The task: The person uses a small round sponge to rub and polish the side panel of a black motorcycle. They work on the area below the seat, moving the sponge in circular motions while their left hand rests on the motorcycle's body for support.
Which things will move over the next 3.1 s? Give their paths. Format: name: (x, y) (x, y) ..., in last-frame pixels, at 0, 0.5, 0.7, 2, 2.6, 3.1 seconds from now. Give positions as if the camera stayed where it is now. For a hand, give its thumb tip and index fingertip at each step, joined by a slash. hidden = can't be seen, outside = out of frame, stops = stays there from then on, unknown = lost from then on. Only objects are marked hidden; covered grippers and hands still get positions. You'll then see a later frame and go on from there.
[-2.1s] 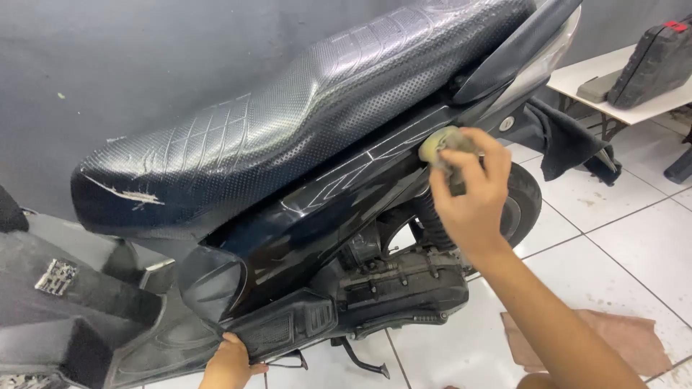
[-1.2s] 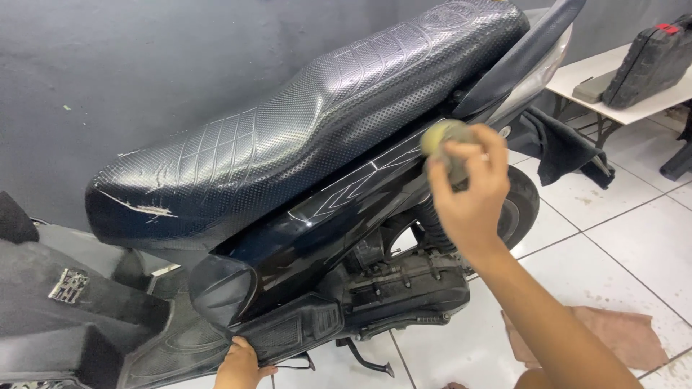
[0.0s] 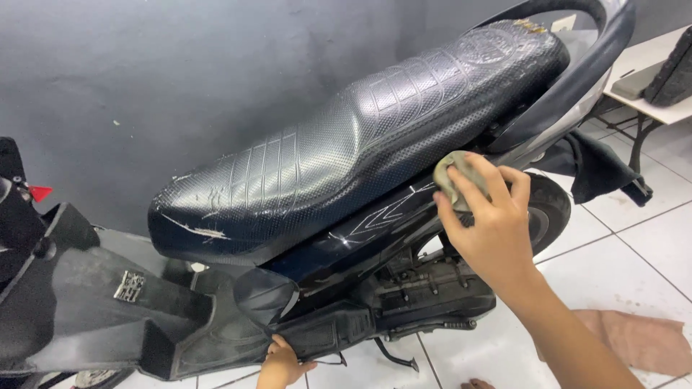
round yellowish sponge: (458, 176) (448, 181) (423, 207) (408, 211) (396, 211) (400, 215)
left hand: (319, 364)/(273, 336) (318, 369)/(274, 336) (311, 369)/(274, 335) (368, 357)/(360, 353) (432, 228)/(417, 201) (410, 236)/(423, 211)
right hand: (441, 188)/(449, 172) (436, 186)/(438, 175) (408, 215)/(414, 203) (388, 223)/(402, 201) (460, 272)/(498, 212) outside/(462, 388)

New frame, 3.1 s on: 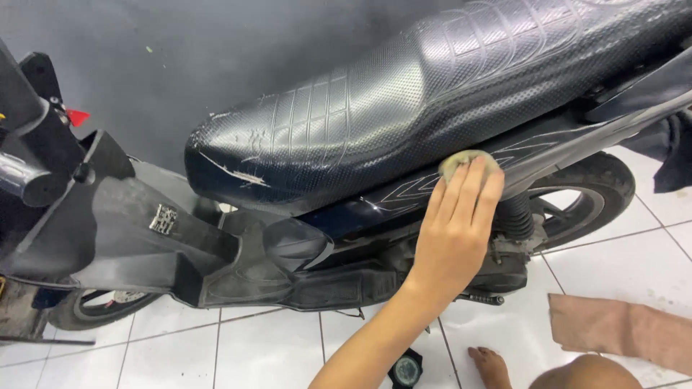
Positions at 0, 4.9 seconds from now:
round yellowish sponge: (468, 173) (336, 226)
left hand: (476, 198)/(497, 172) (350, 240)/(342, 220)
right hand: (469, 351)/(468, 349) (465, 283)/(463, 266)

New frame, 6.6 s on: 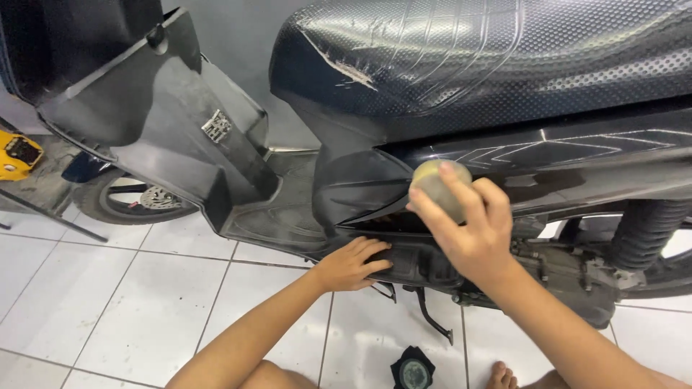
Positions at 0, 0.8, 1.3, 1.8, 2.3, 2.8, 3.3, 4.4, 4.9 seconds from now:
round yellowish sponge: (440, 188) (473, 202) (488, 199) (512, 202) (520, 198) (501, 219) (538, 209) (575, 217) (608, 194)
left hand: (378, 275)/(393, 262) (428, 282)/(439, 259) (427, 280)/(445, 267) stops
right hand: (423, 200)/(414, 194) (471, 214)/(447, 210) (475, 215)/(457, 211) (485, 208)/(478, 206) (506, 213)/(492, 209) (500, 231)/(485, 226) (531, 222)/(518, 221) (577, 223)/(579, 231) (599, 209)/(601, 217)

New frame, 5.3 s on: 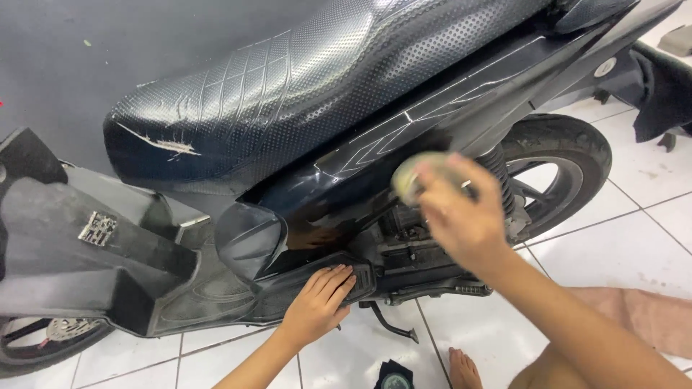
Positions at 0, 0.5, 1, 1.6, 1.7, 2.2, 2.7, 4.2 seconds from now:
round yellowish sponge: (424, 178) (426, 184) (472, 150) (464, 151) (452, 166) (469, 148) (529, 103) (442, 158)
right hand: (423, 189)/(425, 196) (429, 194)/(433, 201) (461, 169)/(464, 175) (454, 170)/(456, 178) (464, 175)/(459, 182) (472, 162)/(467, 173) (520, 131)/(514, 136) (438, 180)/(435, 174)

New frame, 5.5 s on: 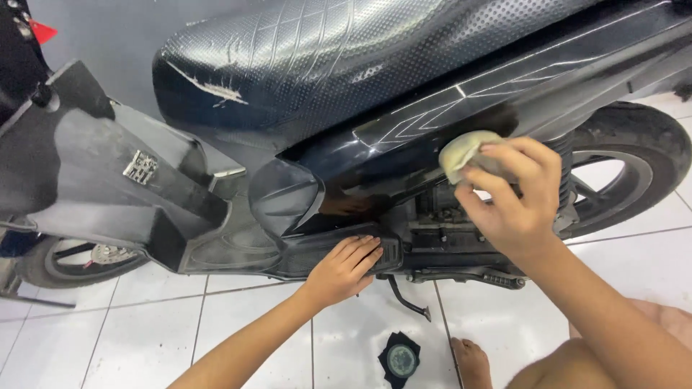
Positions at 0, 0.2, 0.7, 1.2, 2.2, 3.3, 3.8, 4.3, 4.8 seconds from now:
round yellowish sponge: (470, 158) (434, 188) (409, 197) (386, 197) (348, 200) (363, 219) (373, 221) (379, 210) (392, 192)
right hand: (462, 172)/(459, 180) (433, 198)/(432, 206) (412, 210)/(411, 216) (385, 210)/(384, 215) (344, 216)/(341, 217) (365, 228)/(361, 232) (374, 229)/(372, 232) (382, 219)/(382, 227) (394, 209)/(392, 214)

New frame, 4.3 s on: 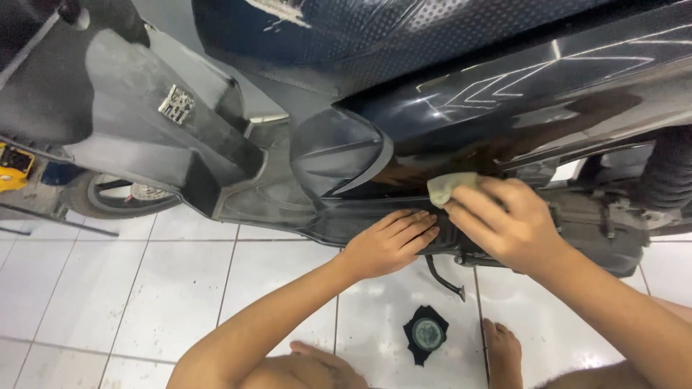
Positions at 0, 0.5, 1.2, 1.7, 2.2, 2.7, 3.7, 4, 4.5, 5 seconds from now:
round yellowish sponge: (452, 188) (481, 169) (549, 149) (563, 148) (596, 145) (617, 140) outside outside outside outside
right hand: (454, 200)/(454, 209) (478, 190)/(478, 197) (528, 170)/(521, 168) (545, 167)/(536, 159) (587, 166)/(571, 155) (590, 150)/(611, 145) (675, 139)/(690, 133) (689, 138)/outside outside outside

